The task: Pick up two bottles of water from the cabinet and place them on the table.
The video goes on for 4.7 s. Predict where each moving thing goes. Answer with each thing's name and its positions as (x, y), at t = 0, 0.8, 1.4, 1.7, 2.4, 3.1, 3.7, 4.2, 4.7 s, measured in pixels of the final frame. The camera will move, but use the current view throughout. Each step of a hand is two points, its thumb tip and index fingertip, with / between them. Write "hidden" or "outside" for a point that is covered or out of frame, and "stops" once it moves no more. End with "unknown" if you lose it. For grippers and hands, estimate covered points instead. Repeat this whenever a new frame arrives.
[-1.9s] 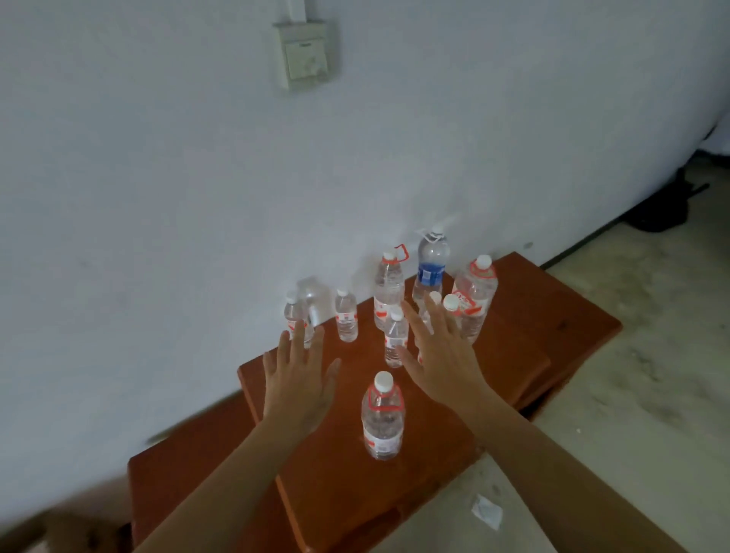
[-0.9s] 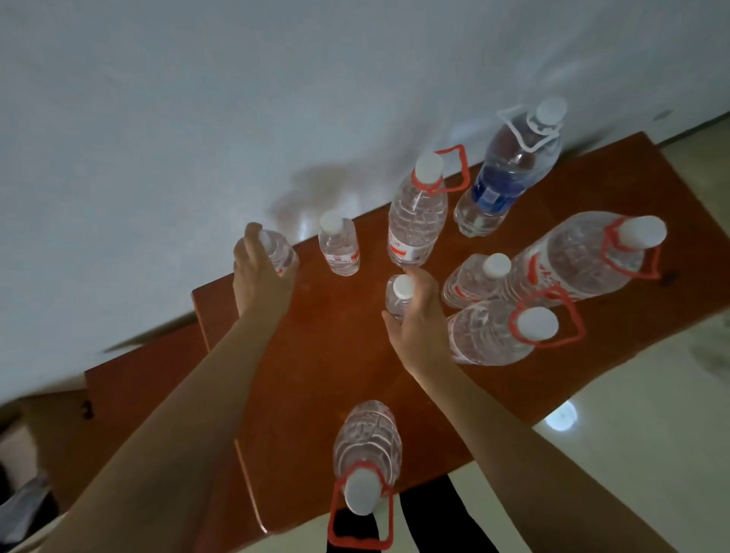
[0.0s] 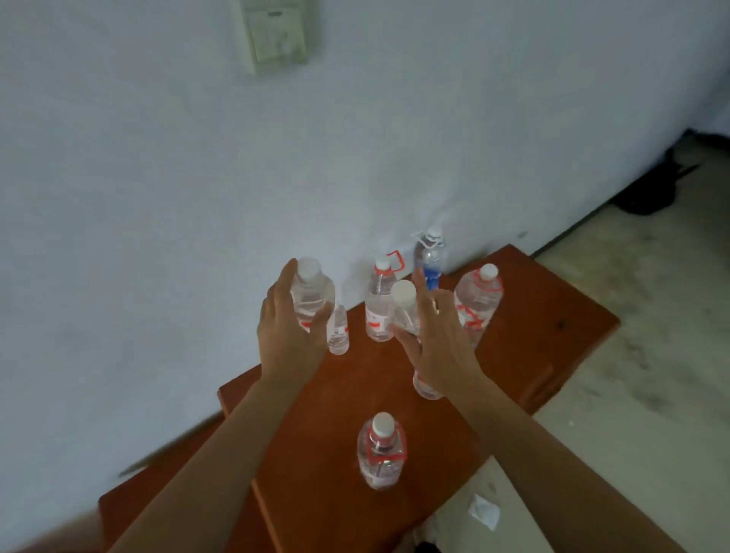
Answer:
small clear water bottle with red label: (311, 299) outside hidden hidden hidden hidden hidden hidden hidden

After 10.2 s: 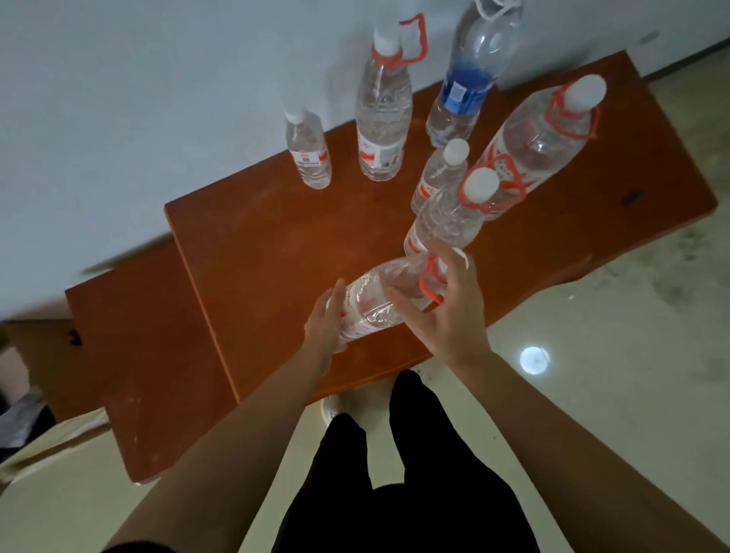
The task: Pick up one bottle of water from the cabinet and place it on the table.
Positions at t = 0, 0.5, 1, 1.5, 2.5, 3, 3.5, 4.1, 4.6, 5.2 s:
large clear water bottle with red handle: (388, 294) (443, 291) outside outside hidden hidden hidden hidden hidden hidden
left hand: (344, 276)/(337, 288) (368, 282)/(354, 259) outside unknown
right hand: (388, 289)/(426, 240) (446, 331)/(593, 283) unknown

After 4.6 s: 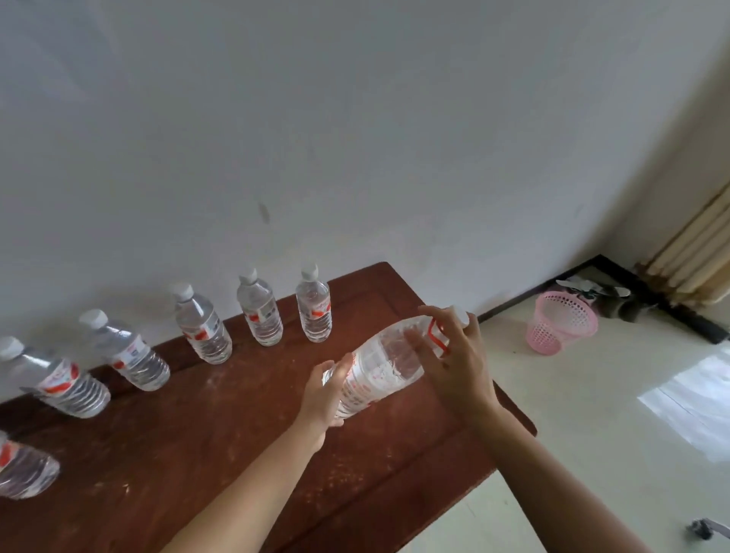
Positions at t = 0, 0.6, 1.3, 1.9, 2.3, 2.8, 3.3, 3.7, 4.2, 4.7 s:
large clear water bottle with red handle: (388, 360) (404, 288) (397, 293) hidden hidden hidden hidden hidden hidden hidden
left hand: (351, 355)/(339, 363) (369, 294)/(370, 309) (343, 393)/(329, 443) unknown
right hand: (411, 332)/(420, 308) (409, 261)/(406, 244) (371, 294)/(360, 259) outside unknown

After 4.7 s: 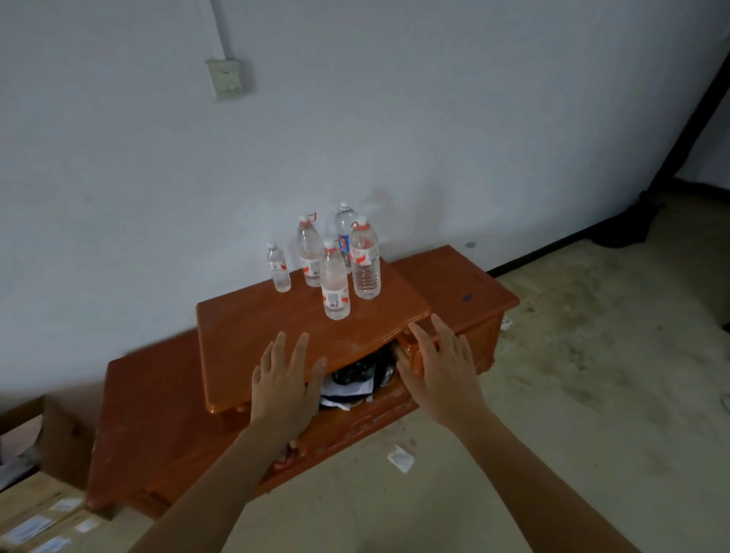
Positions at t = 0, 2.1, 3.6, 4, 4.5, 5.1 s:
large clear water bottle with red handle: (334, 282) (361, 290) hidden hidden hidden hidden
left hand: (320, 361)/(303, 332) (342, 281)/(341, 297) unknown
right hand: (401, 364)/(415, 329) (354, 257)/(369, 241) unknown

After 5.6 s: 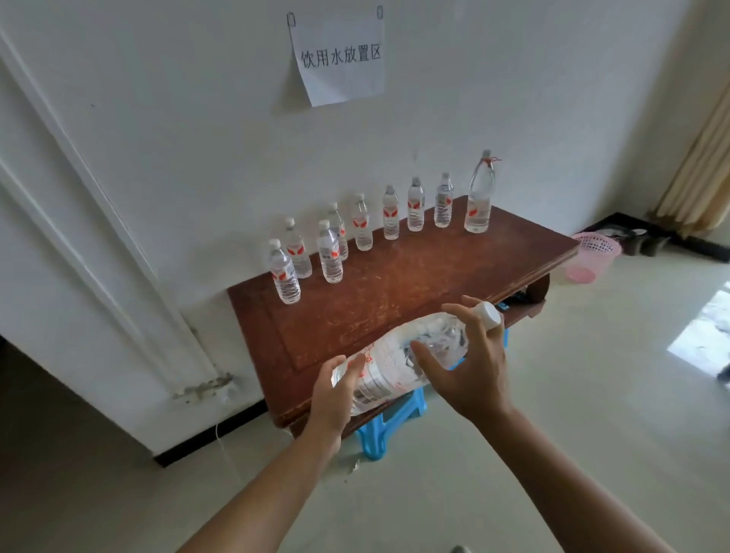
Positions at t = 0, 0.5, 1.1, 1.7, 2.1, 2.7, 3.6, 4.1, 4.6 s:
large clear water bottle with red handle: (408, 361) (394, 288) (391, 258) (358, 249) (356, 251) (356, 251) hidden hidden hidden
left hand: (364, 358)/(353, 358) (368, 272)/(361, 283) (369, 238)/(372, 254) (343, 264)/(341, 288) (350, 274)/(345, 301) (551, 253)/(533, 264) unknown
right hand: (413, 347)/(445, 307) (401, 250)/(415, 224) (383, 219)/(390, 203) (346, 226)/(344, 208) (354, 224)/(353, 201) (621, 281)/(657, 257) unknown

